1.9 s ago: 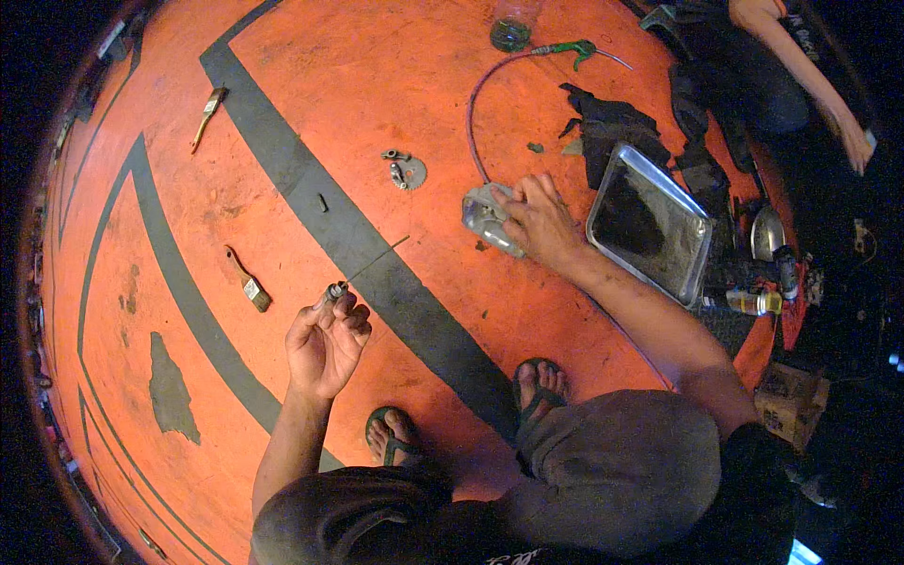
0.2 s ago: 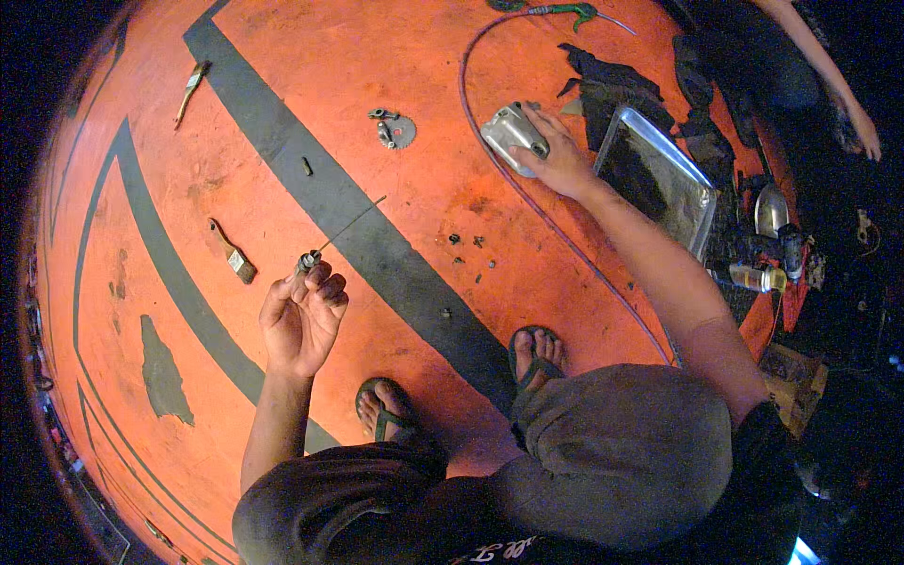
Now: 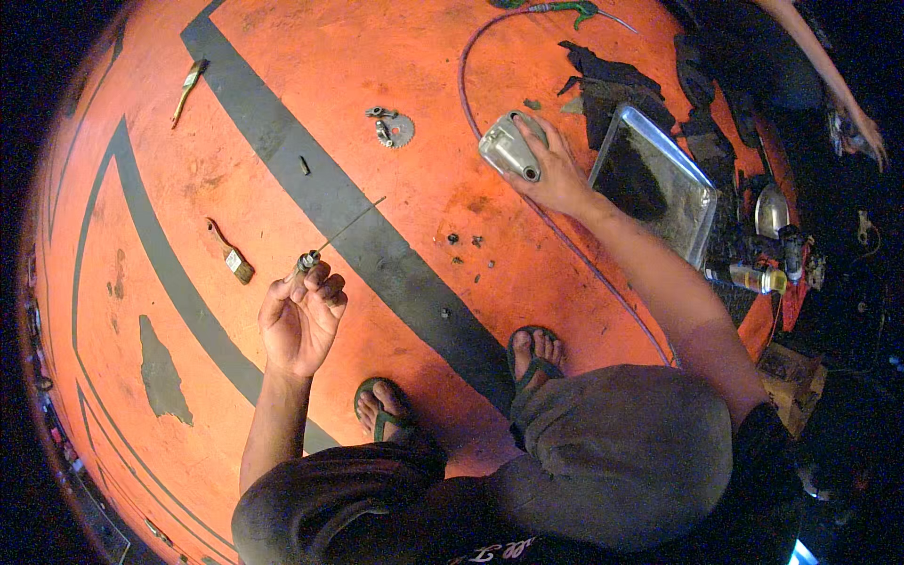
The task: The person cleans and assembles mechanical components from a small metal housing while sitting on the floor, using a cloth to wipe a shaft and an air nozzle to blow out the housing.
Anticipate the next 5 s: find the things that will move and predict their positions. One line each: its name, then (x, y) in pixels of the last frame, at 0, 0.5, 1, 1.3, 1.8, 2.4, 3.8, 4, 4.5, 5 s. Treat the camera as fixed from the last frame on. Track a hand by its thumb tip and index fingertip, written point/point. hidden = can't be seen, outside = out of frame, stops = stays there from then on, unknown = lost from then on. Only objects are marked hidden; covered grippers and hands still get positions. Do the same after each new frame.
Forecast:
thin wire strung with nuts and washers: (328, 246) (331, 245) (357, 256) (355, 250) (363, 244) (392, 274) (421, 300) (425, 297) (396, 264) (397, 273)
small metal nut: (490, 263) (468, 238) (425, 193) (422, 212) hidden hidden hidden hidden hidden hidden
left hand: (286, 273)/(290, 299) (289, 276)/(295, 297) (305, 283)/(310, 305) (304, 278)/(321, 283) (310, 272)/(316, 298) (337, 286)/(363, 298) (412, 300)/(426, 320) (396, 297)/(409, 317) (363, 284)/(373, 294) (358, 301)/(374, 304)
right hand: (514, 171)/(523, 119) (494, 278)/(489, 262) (441, 194)/(425, 154) (438, 212)/(424, 177) (456, 227)/(448, 219) (430, 204)/(399, 290) (420, 301)/(437, 313) (445, 271)/(445, 291) (465, 230)/(428, 169) (475, 231)/(430, 171)

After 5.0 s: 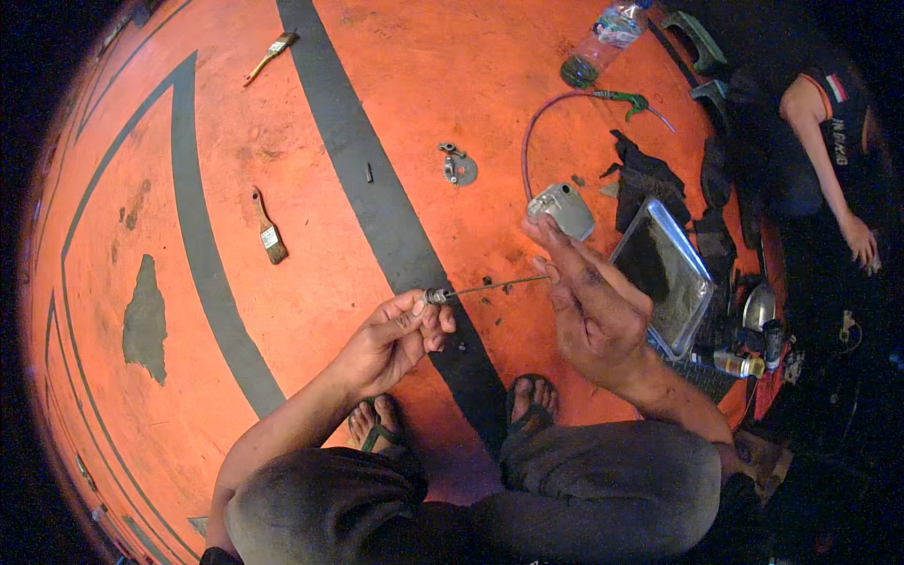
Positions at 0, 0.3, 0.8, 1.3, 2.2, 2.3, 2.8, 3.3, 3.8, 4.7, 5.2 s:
thin wire strung with nuts and washers: (463, 291) (463, 292) (456, 298) (437, 268) (435, 281) (441, 283) (444, 280) (446, 281) (447, 280) (442, 280) (426, 277)
short silver hex bolt: (462, 346) (462, 346) (462, 346) (475, 331) (555, 234) (550, 249) (529, 261) (544, 252) (540, 257) (540, 262) hidden
left hand: (421, 306)/(433, 313) (421, 305)/(439, 311) (425, 305)/(433, 318) (399, 290)/(402, 308) (390, 294)/(394, 315) (392, 294)/(398, 317) (396, 292)/(400, 316) (395, 292)/(400, 316) (398, 291)/(405, 311) (392, 289)/(398, 308) (386, 289)/(388, 308)
right hand: (562, 269)/(551, 214) (564, 273)/(560, 208) (508, 300)/(477, 268) (471, 355)/(464, 336) (576, 241)/(562, 221) (560, 263)/(556, 219) (524, 282)/(521, 246) (533, 274)/(536, 239) (532, 280)/(531, 246) (524, 280)/(535, 259) (500, 320)/(508, 311)

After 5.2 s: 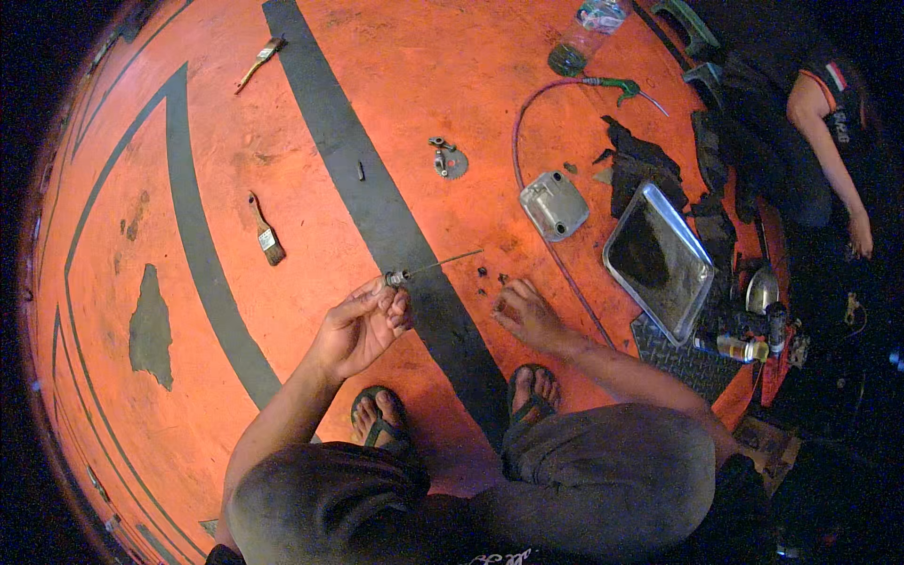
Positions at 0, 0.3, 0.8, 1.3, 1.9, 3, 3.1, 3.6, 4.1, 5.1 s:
small dark flanged fastener: (482, 271) (482, 271) (482, 271) (482, 271) (482, 271) (482, 271) (486, 270) (507, 247) (472, 305) (497, 302)
left hand: (377, 285)/(379, 303) (381, 289)/(390, 295) (378, 290)/(397, 280) (374, 289)/(393, 284) (377, 286)/(386, 299) (378, 284)/(379, 302) (377, 280)/(378, 299) (370, 273)/(374, 288) stops
right hand: (497, 310)/(504, 301) (500, 316)/(500, 305) (504, 328)/(493, 311) (508, 326)/(511, 309) (504, 285)/(510, 273) (484, 285)/(483, 275) (486, 279)/(484, 269) (504, 267)/(506, 236) (476, 313)/(458, 316) (494, 304)/(491, 291)

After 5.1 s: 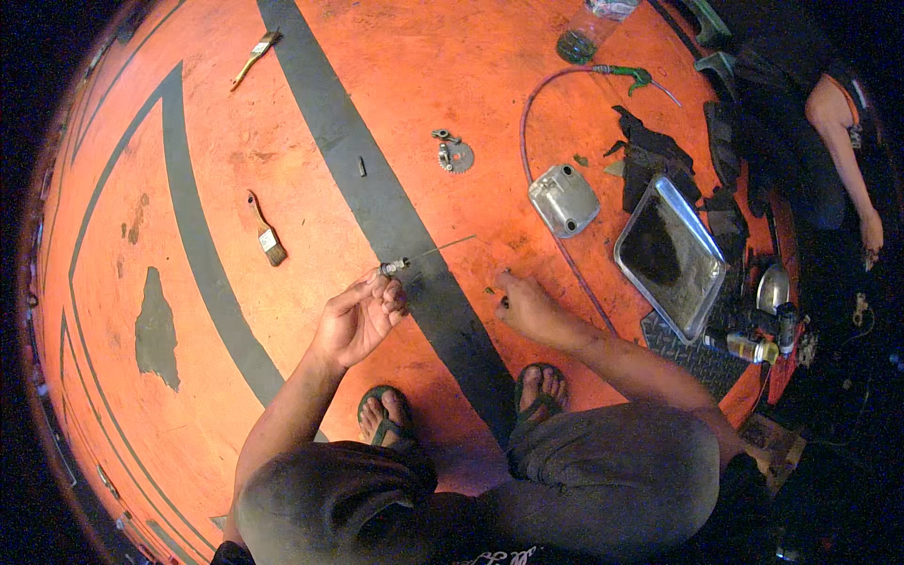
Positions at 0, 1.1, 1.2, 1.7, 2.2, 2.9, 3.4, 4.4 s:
thin wire strung with nuts and washers: (412, 260) (413, 256) (413, 257) (414, 258) (409, 258) (473, 257) (494, 236) (474, 220)
left hand: (369, 276)/(373, 290) (368, 274)/(370, 289) (368, 274)/(370, 289) (369, 274)/(370, 288) (366, 276)/(384, 267) (432, 267)/(440, 282) (455, 246)/(475, 247) (483, 264)/(455, 214)
right hand: (500, 303)/(497, 289) (495, 278)/(488, 277) (493, 280)/(488, 278) (498, 268)/(487, 275) (521, 262)/(531, 276) (512, 252)/(496, 235) (535, 227)/(531, 220) (494, 272)/(489, 238)

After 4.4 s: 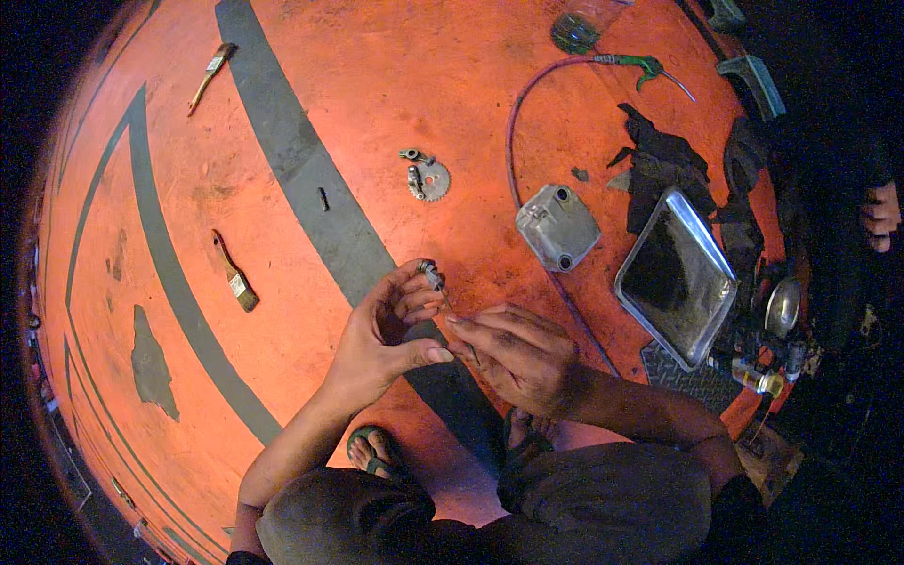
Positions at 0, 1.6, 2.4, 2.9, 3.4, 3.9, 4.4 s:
thin wire strung with nuts and washers: (439, 290) (412, 300) (361, 305) (284, 358) (305, 346) (277, 364) (259, 385)
green air blow gun with red hose: (644, 65) (644, 65) (644, 65) (637, 69) (625, 112) (634, 108) (639, 100)
left hand: (449, 349)/(423, 267) (450, 376)/(362, 248) (408, 368)/(291, 249) (341, 396)/(215, 325) (357, 392)/(241, 301) (334, 405)/(204, 328) (314, 418)/(188, 344)
right hand: (463, 356)/(454, 322) (444, 353)/(429, 353) (583, 105)/(582, 110) (574, 70)/(596, 71) (581, 154)/(605, 143) (601, 98)/(627, 111) (608, 76)/(614, 77)

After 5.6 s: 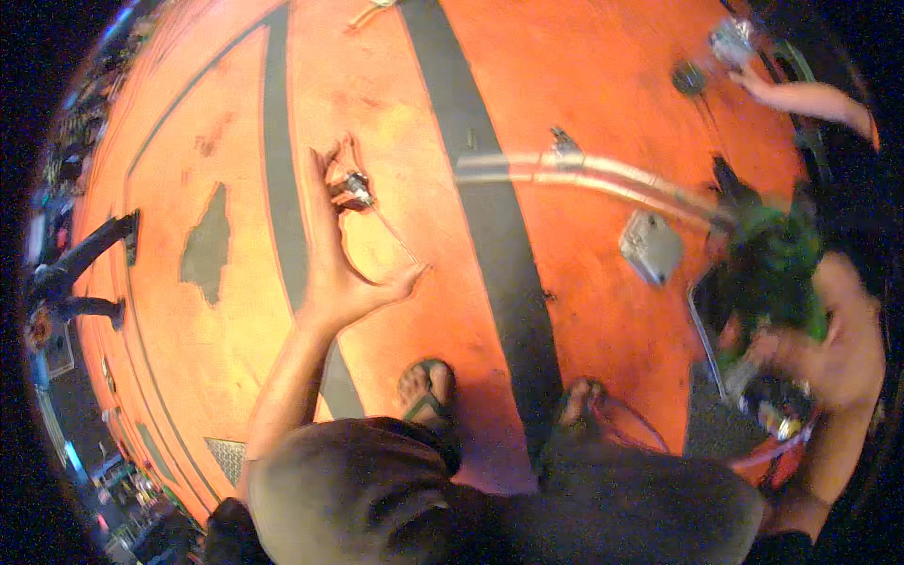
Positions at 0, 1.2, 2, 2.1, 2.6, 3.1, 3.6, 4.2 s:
thin wire strung with nuts and washers: (374, 209) (233, 208) (230, 209) (227, 207) (234, 210) (239, 207) (225, 208) (138, 205)
green air blow gun with red hose: (763, 268) (229, 482) (242, 409) (263, 422) (163, 422) (149, 464) (323, 391) (339, 499)
left hand: (426, 257)/(316, 146) (318, 223)/(151, 199) (310, 220)/(148, 202) (312, 219)/(145, 201) (322, 225)/(140, 201) (329, 232)/(142, 199) (303, 220)/(122, 208) unknown
right hand: (772, 353)/(758, 290) (482, 406)/(474, 322) (483, 392)/(481, 314) (493, 389)/(486, 311) (473, 378)/(467, 301) (463, 366)/(463, 301) (520, 389)/(521, 312) (553, 408)/(542, 316)

